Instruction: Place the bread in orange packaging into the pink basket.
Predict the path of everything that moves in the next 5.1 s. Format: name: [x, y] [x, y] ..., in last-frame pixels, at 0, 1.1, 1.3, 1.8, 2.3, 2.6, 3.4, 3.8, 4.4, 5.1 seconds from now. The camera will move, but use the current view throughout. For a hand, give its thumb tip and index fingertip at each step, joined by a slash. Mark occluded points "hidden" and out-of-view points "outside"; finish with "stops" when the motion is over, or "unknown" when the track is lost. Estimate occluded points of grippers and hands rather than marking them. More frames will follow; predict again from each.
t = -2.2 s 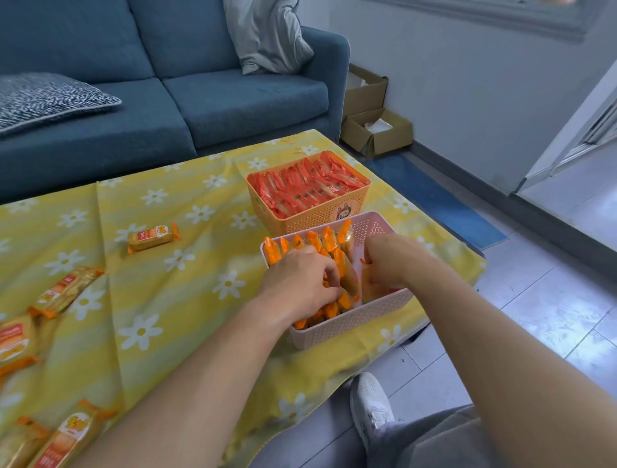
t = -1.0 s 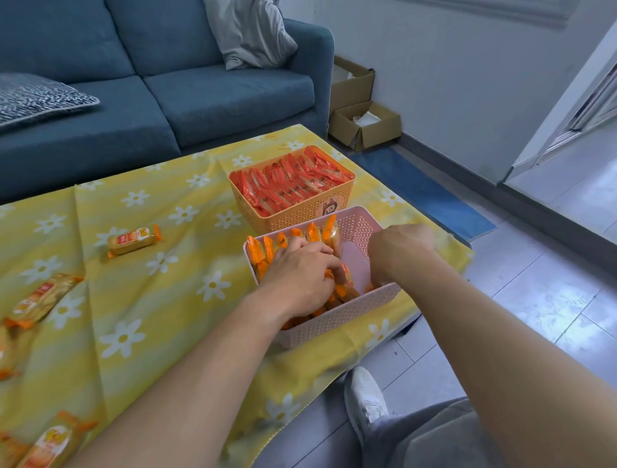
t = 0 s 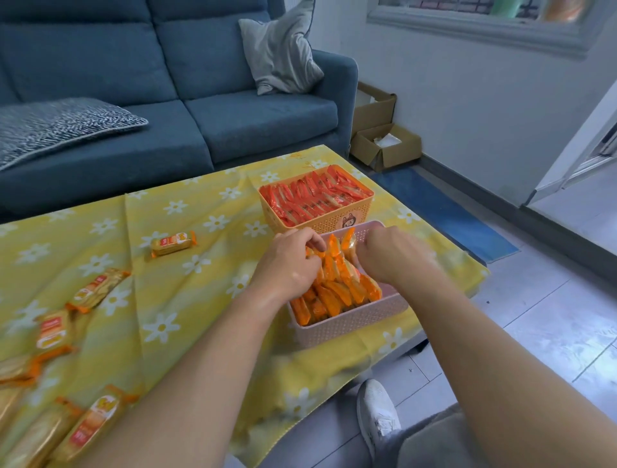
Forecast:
orange-wrapped bread packet: [174, 244] [154, 254] [74, 290] [79, 416] [57, 406] [18, 337] [37, 324] [162, 251] [401, 235] hidden
orange-wrapped bread packet: [98, 290] [92, 271] [3, 295] outside outside outside outside [87, 295] hidden hidden
orange-wrapped bread packet: [54, 334] [54, 334] [54, 334] [54, 334] [54, 334] [35, 331] outside [95, 226] [360, 199] [349, 268]
orange-wrapped bread packet: [93, 423] [93, 423] [93, 423] [78, 446] [33, 413] outside [19, 336] [141, 261] [382, 240] hidden
orange-wrapped bread packet: [40, 436] [40, 436] [40, 436] [40, 436] [28, 440] outside [13, 349] [133, 273] [363, 243] hidden
orange-wrapped bread packet: [7, 405] [7, 405] [7, 405] outside [1, 438] outside outside [124, 277] [344, 228] hidden
left hand: [313, 256]/[326, 250] [97, 280]/[88, 264] [28, 300]/[20, 285] [22, 429]/outside outside/[10, 431] outside outside [116, 267]/[101, 254] [369, 233]/[341, 216] [327, 238]/[318, 223]
right hand: [364, 237]/[373, 253] [160, 256]/[167, 236] [61, 303]/[88, 301] [103, 437]/[75, 401] [1, 432]/[42, 433] outside outside/[3, 324] [115, 252]/[129, 245] [369, 217]/[377, 221] [347, 232]/[344, 217]

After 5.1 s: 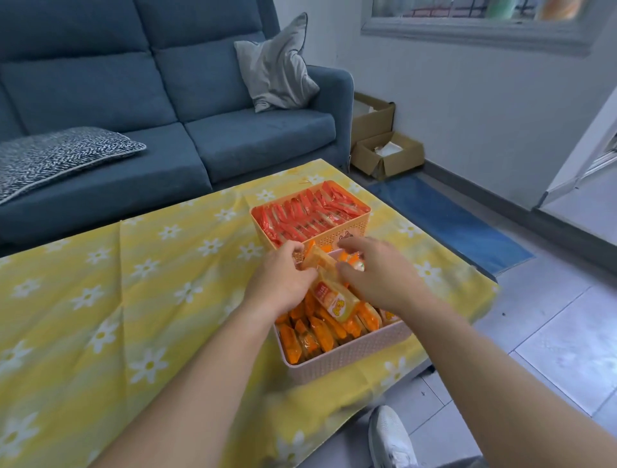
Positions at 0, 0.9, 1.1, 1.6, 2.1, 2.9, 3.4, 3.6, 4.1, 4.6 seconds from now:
orange-wrapped bread packet: hidden [383, 238] [388, 238] [377, 243] [386, 239] [371, 244] [356, 265] [356, 268] [350, 278] hidden
left hand: [318, 265]/[309, 247] [364, 279]/[362, 263] [359, 276]/[352, 292] [338, 260]/[349, 255] [333, 251]/[340, 236] [323, 259]/[346, 266] [345, 250]/[354, 250] [346, 248]/[353, 253] [335, 253]/[350, 252] [345, 259]/[359, 233]
right hand: [339, 258]/[337, 241] [384, 241]/[394, 228] [384, 238]/[397, 227] [376, 241]/[390, 241] [382, 239]/[396, 234] [370, 245]/[385, 242] [377, 266]/[361, 264] [371, 272]/[370, 272] [371, 269]/[371, 247] [373, 264]/[358, 233]

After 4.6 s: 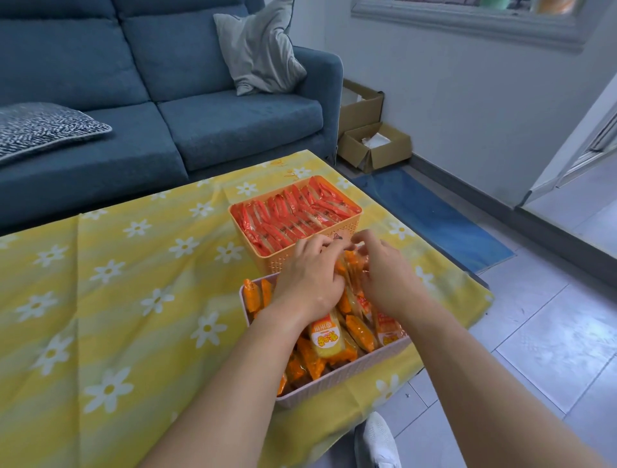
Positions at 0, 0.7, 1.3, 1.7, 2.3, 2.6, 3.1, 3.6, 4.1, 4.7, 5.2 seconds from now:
orange-wrapped bread packet: hidden hidden hidden hidden [399, 285] [377, 265] [392, 272] [389, 280] [392, 274] [395, 275] [402, 270]
left hand: [335, 269]/[351, 240] [345, 270]/[357, 255] [343, 270]/[355, 257] [341, 272]/[354, 257] [345, 271]/[354, 262] [364, 257]/[363, 226] [340, 246]/[353, 237] [342, 287]/[355, 292] [356, 293]/[356, 292] [346, 308]/[354, 290] [364, 291]/[352, 290]
right hand: [366, 274]/[350, 239] [374, 290]/[370, 287] [370, 298]/[366, 297] [375, 298]/[371, 296] [412, 259]/[414, 278] [401, 259]/[391, 266] [387, 265]/[384, 238] [383, 282]/[389, 254] [384, 274]/[394, 248] [384, 271]/[395, 246] [389, 267]/[400, 242]

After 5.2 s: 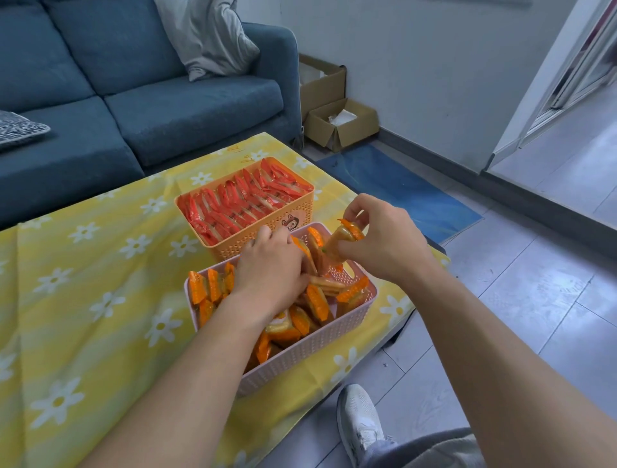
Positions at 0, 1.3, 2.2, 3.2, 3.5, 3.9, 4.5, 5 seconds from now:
orange-wrapped bread packet: [280, 325] [270, 308] [285, 259] [327, 288] [332, 293] [326, 297] [329, 297] hidden
orange-wrapped bread packet: [339, 243] [314, 249] hidden hidden hidden hidden hidden hidden
left hand: [314, 269]/[303, 269] [257, 287]/[275, 262] [283, 237]/[273, 233] [297, 299]/[314, 295] [334, 280]/[323, 276] [316, 281]/[319, 283] [294, 267]/[301, 259] [302, 282]/[307, 259]
right hand: [332, 242]/[341, 216] [313, 257]/[326, 266] [296, 265]/[281, 234] [327, 307]/[322, 285] [352, 281]/[325, 267] [343, 278]/[319, 272] [350, 272]/[330, 277] [322, 273]/[326, 271]

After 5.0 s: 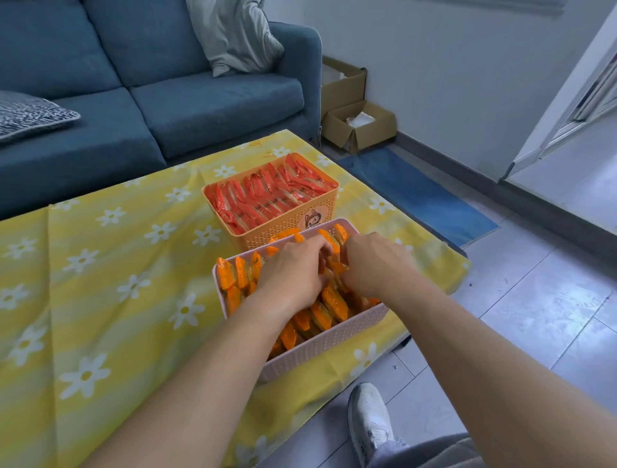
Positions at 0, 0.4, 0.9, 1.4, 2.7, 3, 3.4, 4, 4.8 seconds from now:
pink plastic basket: [303, 302] [303, 302] [309, 309] [293, 313] [124, 385] stops
orange-wrapped bread packet: hidden hidden hidden hidden [181, 342] [174, 330] [227, 280] [224, 269] [227, 325]
left hand: [327, 275]/[333, 253] [338, 261]/[334, 254] [248, 249]/[236, 238] [244, 303]/[241, 312] [133, 274]/[150, 271] [164, 312]/[174, 304] [188, 314]/[190, 313] [227, 350]/[218, 296] [207, 320]/[208, 320]
right hand: [346, 267]/[350, 266] [365, 253]/[358, 252] [363, 249]/[368, 238] [342, 281]/[362, 248] [167, 303]/[203, 298] [144, 359]/[165, 323] [220, 287]/[213, 263] [234, 266]/[227, 237] [232, 298]/[212, 313]

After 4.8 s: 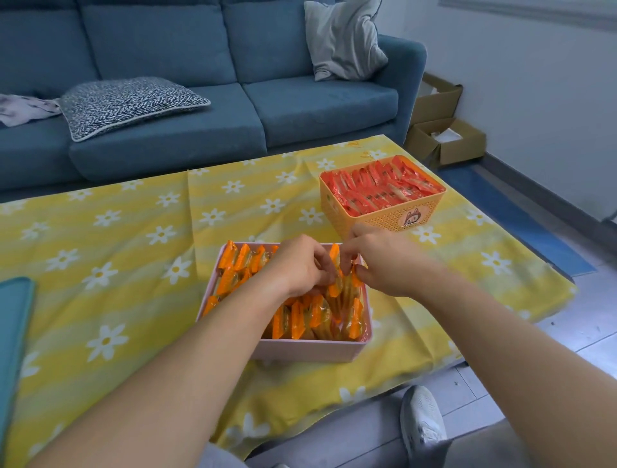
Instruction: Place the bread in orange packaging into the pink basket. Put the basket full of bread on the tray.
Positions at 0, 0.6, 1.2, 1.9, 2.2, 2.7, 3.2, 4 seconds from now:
pink plastic basket: [287, 304] [289, 304] [173, 282] [0, 339] [19, 319] outside stops
orange basket of red packets: [382, 196] [382, 196] [382, 196] [382, 196] [382, 196] [382, 196] [376, 198] [319, 209]
left hand: [332, 278]/[334, 278] [246, 279]/[234, 290] [34, 290]/[32, 319] outside outside [150, 256]/[161, 258] [336, 206]/[327, 213] [257, 213]/[261, 220]
right hand: [357, 264]/[342, 272] [355, 287]/[360, 305] [209, 259]/[211, 278] outside outside [233, 240]/[234, 237] [411, 187]/[422, 175] [366, 176]/[369, 184]

